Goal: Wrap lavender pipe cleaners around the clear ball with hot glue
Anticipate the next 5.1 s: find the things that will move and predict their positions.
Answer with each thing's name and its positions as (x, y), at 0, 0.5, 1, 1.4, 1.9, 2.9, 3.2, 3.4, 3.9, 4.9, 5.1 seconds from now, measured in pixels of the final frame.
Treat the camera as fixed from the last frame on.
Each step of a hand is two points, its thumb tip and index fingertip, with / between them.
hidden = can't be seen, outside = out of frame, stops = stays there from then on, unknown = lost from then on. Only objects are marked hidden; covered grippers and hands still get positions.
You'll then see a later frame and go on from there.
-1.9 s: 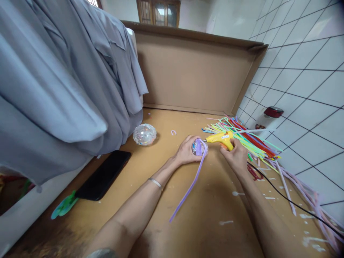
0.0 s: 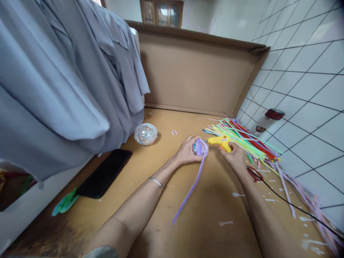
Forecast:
yellow hot glue gun: (221, 141) (225, 143) (233, 157) stops
lavender pipe cleaner: (195, 183) (195, 183) (195, 183) (238, 188) (253, 178) (249, 180) (248, 182) (248, 183) (243, 188) stops
left hand: (205, 158)/(202, 139) (205, 158)/(202, 139) (204, 158)/(202, 140) (204, 159)/(203, 141) (205, 160)/(205, 142) (204, 160)/(205, 142) (205, 161)/(205, 142) (206, 160)/(205, 142) (206, 161)/(204, 136) (208, 160)/(207, 145) (207, 167)/(207, 146)
right hand: (219, 147)/(226, 149) (223, 148)/(229, 150) (213, 150)/(215, 142) (214, 151)/(208, 148) (213, 148)/(211, 147) (210, 151)/(209, 151) stops

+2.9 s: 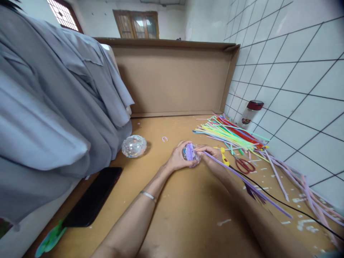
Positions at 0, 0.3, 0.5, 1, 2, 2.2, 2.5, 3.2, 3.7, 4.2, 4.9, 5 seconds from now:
clear ball partly wrapped in lavender: (191, 154) (191, 154) (191, 154) (191, 153) (191, 155) (192, 156) (193, 156) (192, 155) (192, 153) (190, 151) (185, 148) (185, 148)
yellow hot glue gun: (223, 154) (223, 154) (223, 154) (223, 154) (223, 154) (223, 154) (223, 154) (223, 154) (223, 154) (223, 154) (214, 149) (214, 150)
lavender pipe cleaner: (236, 174) (236, 177) (236, 178) (233, 183) (233, 183) (234, 183) (235, 186) (214, 184) (239, 149) (232, 153) (213, 154) (200, 156)
left hand: (195, 162)/(193, 144) (196, 162)/(193, 144) (197, 162)/(193, 144) (197, 162)/(191, 137) (198, 162)/(195, 147) (199, 169)/(195, 147) (198, 166)/(195, 147) (197, 162)/(194, 145) (197, 162)/(194, 145) (196, 160)/(191, 144) (191, 152)/(183, 139) (191, 152)/(183, 139)
right hand: (198, 152)/(196, 153) (198, 152)/(196, 154) (198, 153)/(196, 154) (197, 152)/(195, 154) (198, 152)/(195, 153) (198, 152)/(195, 153) (197, 153)/(195, 152) (198, 152)/(194, 150) (203, 148)/(196, 149) (200, 150)/(195, 150) (210, 151)/(218, 151) (212, 153)/(223, 153)

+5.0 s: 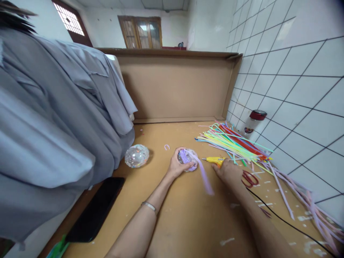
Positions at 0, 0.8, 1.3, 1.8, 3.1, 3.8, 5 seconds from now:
yellow hot glue gun: (217, 161) (205, 145) stops
lavender pipe cleaner: (202, 168) (199, 132) (193, 140) (199, 151) (208, 144) (214, 148) (214, 160)
right hand: (215, 164)/(225, 163) (207, 151)/(210, 149) (206, 150)/(210, 147) (208, 150)/(211, 146) (209, 150)/(211, 148) (209, 150)/(211, 149) (209, 150)/(213, 151)

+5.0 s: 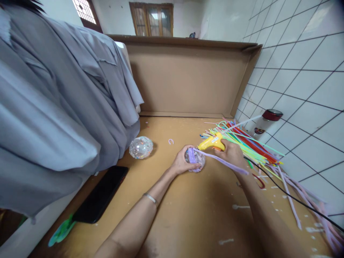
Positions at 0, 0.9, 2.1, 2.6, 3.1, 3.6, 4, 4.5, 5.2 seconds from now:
yellow hot glue gun: (213, 143) (217, 141) (224, 159) stops
lavender pipe cleaner: (219, 159) (225, 154) (213, 162) (222, 159) (216, 164) (217, 165) (217, 169) (217, 170) (218, 176)
right hand: (215, 148)/(219, 150) (216, 149)/(220, 150) (200, 153)/(196, 153) (199, 153)/(196, 155) (197, 155)/(194, 159) (197, 156)/(194, 158) (197, 156)/(194, 157) (198, 155)/(195, 155) (200, 156)/(196, 155)

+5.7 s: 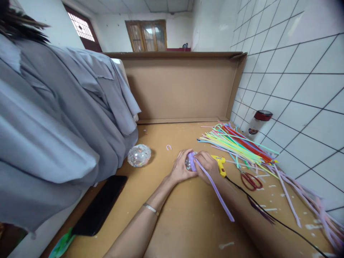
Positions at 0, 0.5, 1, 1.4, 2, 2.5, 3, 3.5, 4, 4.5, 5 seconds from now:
clear ball partly wrapped in lavender: (191, 162) (192, 164) (191, 163) (187, 159) (186, 158) (190, 161) stops
yellow hot glue gun: (220, 163) (220, 163) (220, 163) (213, 159) (216, 147) (207, 146) stops
lavender pipe cleaner: (212, 183) (214, 187) (211, 184) (169, 149) (166, 144) (172, 144) (175, 144) (174, 144) (171, 145) (174, 148) (176, 148)
left hand: (197, 172)/(192, 151) (198, 175)/(194, 154) (198, 173)/(192, 154) (193, 166)/(184, 150) (192, 164)/(183, 149) (195, 170)/(189, 152) (196, 172)/(191, 152) stops
right hand: (196, 160)/(192, 158) (195, 160)/(192, 159) (193, 161)/(189, 158) (211, 161)/(220, 163) (217, 152)/(223, 150) (208, 152)/(213, 149) (207, 153)/(212, 150) (210, 154)/(215, 152) stops

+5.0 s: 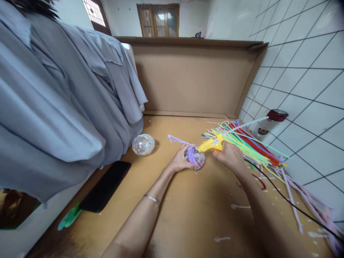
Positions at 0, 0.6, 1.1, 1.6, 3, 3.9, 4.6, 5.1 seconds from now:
yellow hot glue gun: (212, 144) (213, 143) (212, 143) (212, 143) (212, 144) (213, 144) (219, 142) (214, 153)
lavender pipe cleaner: (181, 141) (183, 139) (180, 139) (179, 139) (181, 141) (182, 141) (179, 139) (189, 145)
right hand: (214, 150)/(219, 149) (214, 150)/(219, 148) (214, 150)/(219, 149) (214, 149)/(220, 149) (214, 150)/(219, 149) (214, 150)/(219, 150) (218, 148)/(224, 149) (208, 151)/(211, 143)

